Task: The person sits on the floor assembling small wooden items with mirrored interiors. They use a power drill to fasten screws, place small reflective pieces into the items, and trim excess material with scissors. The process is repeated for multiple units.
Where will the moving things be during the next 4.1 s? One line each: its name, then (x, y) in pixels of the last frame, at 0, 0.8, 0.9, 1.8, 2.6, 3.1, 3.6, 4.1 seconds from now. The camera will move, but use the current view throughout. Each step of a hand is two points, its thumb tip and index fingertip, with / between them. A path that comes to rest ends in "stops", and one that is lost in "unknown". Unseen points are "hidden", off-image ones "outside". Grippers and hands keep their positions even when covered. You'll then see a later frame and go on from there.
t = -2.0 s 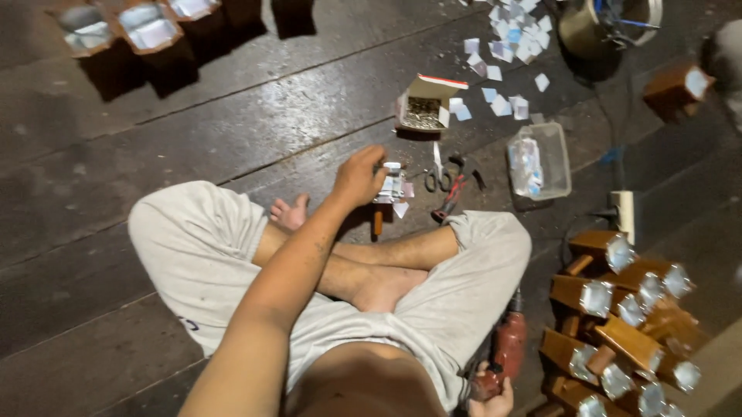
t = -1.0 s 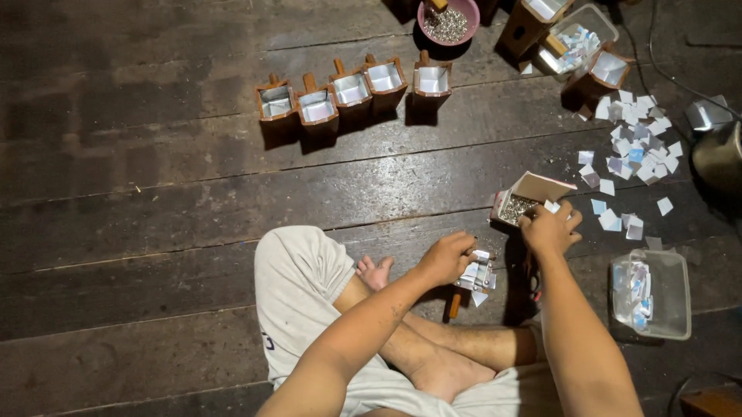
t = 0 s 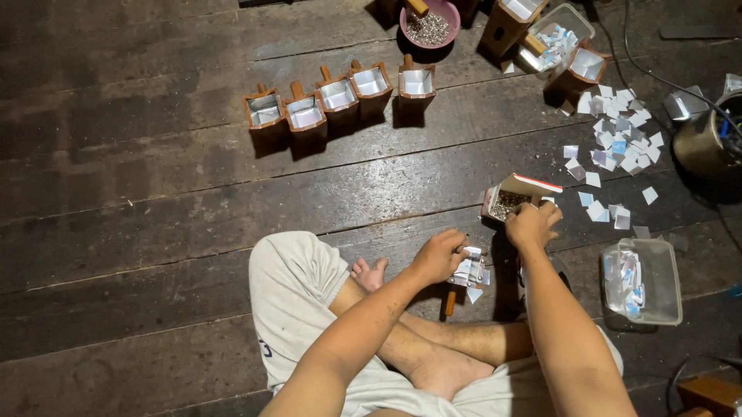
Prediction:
small metal nail: hidden hidden hidden hidden (494, 256) (489, 256) (490, 253) (476, 250)
right hand: (511, 214)/(518, 214) (511, 215)/(520, 213) (512, 214)/(519, 213) (533, 214)/(539, 215) (499, 257)/(499, 246) (495, 260)/(505, 257) (498, 255)/(498, 247) (479, 248)/(477, 248)

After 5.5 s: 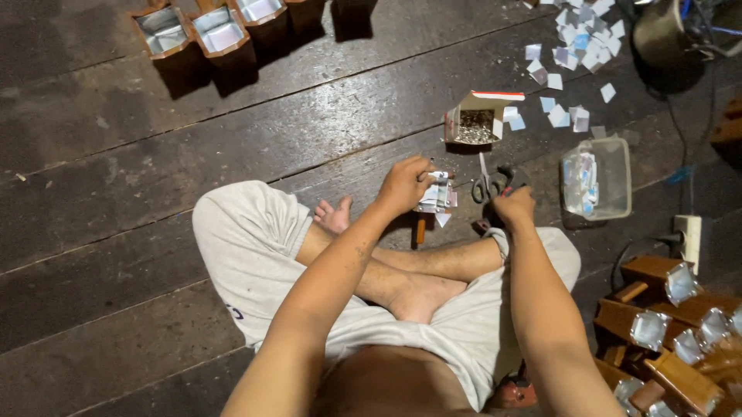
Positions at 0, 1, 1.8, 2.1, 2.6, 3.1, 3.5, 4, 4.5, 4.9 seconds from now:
red and black claw hammer: (507, 191) (453, 187) (449, 185) (513, 193) (510, 173) stops
right hand: (494, 198)/(512, 196) (460, 219)/(468, 191) (463, 216)/(467, 186) (509, 209)/(532, 184) (510, 162)/(516, 156) (471, 132)/(471, 130) (479, 128)/(484, 119) (441, 179)/(438, 173) (430, 177)/(430, 174) (425, 177)/(439, 162)

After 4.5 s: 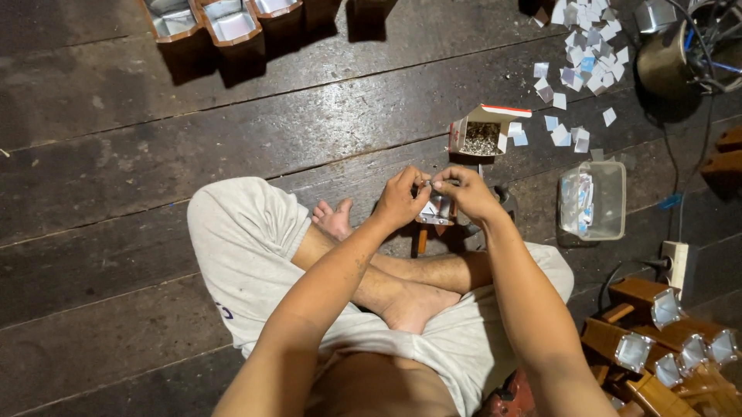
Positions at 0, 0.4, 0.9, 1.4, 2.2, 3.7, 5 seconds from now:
red and black claw hammer: (496, 202) (496, 202) (498, 214) (508, 224) (460, 218) hidden (508, 214)
left hand: (428, 187)/(417, 186) (426, 189)/(415, 188) (427, 191)/(419, 193) (428, 193)/(417, 193) (429, 189)/(418, 188) (415, 192)/(416, 170) (424, 201)/(430, 181)
right hand: (432, 187)/(432, 184) (427, 187)/(442, 173) (472, 216)/(506, 209) (491, 231)/(518, 209) (455, 229)/(464, 216) (471, 199)/(477, 189) (445, 186)/(449, 185)

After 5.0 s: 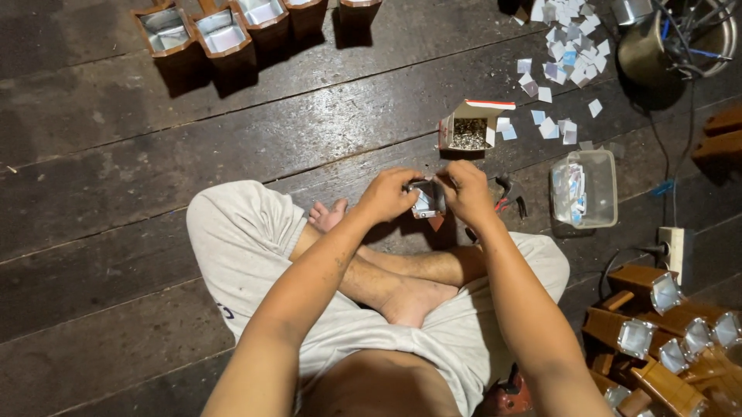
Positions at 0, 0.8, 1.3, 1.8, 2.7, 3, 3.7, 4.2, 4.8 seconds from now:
red power drill: (508, 395) (508, 395) (508, 395) (508, 395) (508, 395) (508, 395) (508, 395) (508, 395) (573, 372)
small reflective metal strip: hidden (412, 178) (418, 180) (423, 182) (420, 185) (418, 185) (425, 187) stops
right hand: (436, 179)/(440, 177) (425, 187)/(425, 182) (424, 186)/(425, 186) (424, 189)/(428, 178) (426, 190)/(432, 184) (426, 186)/(431, 184) (437, 185)/(447, 176) (540, 368)/(560, 389) (570, 397)/(568, 378)

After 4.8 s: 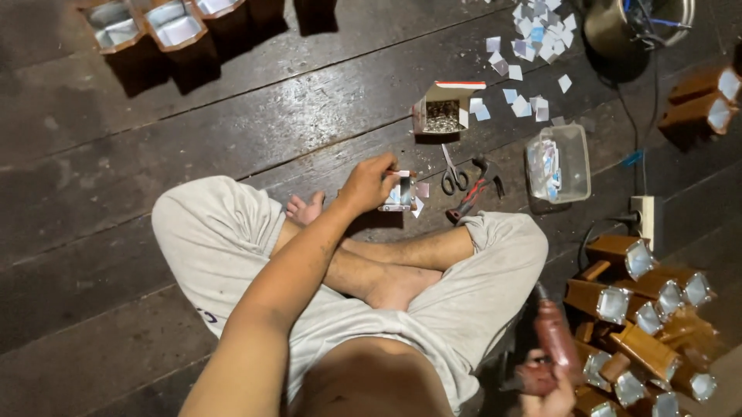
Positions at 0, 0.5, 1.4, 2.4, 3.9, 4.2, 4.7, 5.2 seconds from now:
red power drill: (554, 342) (515, 213) (368, 156) (381, 150) (510, 307) stops
left hand: (395, 177)/(390, 173) (396, 178)/(390, 174) (394, 176)/(387, 174) (395, 175)/(387, 177) (397, 178)/(388, 180) (396, 179)/(381, 183) stops
right hand: (555, 365)/(553, 347) (583, 274)/(635, 231) (493, 224)/(517, 169) (473, 205)/(489, 144) (524, 351)/(548, 356) (496, 167)/(502, 157) (401, 152)/(401, 141) (443, 150)/(456, 130)

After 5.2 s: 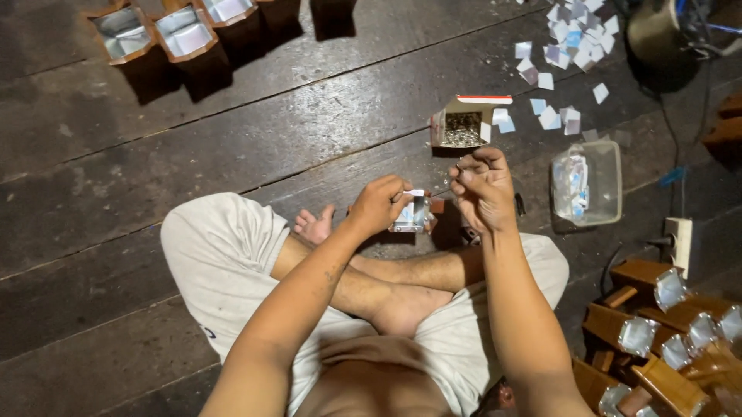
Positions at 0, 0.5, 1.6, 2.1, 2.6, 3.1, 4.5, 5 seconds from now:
red and black claw hammer: (483, 216) (483, 216) (483, 216) (483, 216) (491, 211) (498, 205) (456, 225) (444, 215)
small metal nail: (453, 175) (460, 211) (421, 190) (420, 191) hidden hidden hidden hidden
right hand: (462, 176)/(478, 155) (466, 212)/(501, 173) (421, 190)/(433, 181) (420, 192)/(437, 182) (453, 181)/(468, 176) (495, 200)/(503, 204) (446, 245)/(457, 215) (442, 245)/(449, 209)

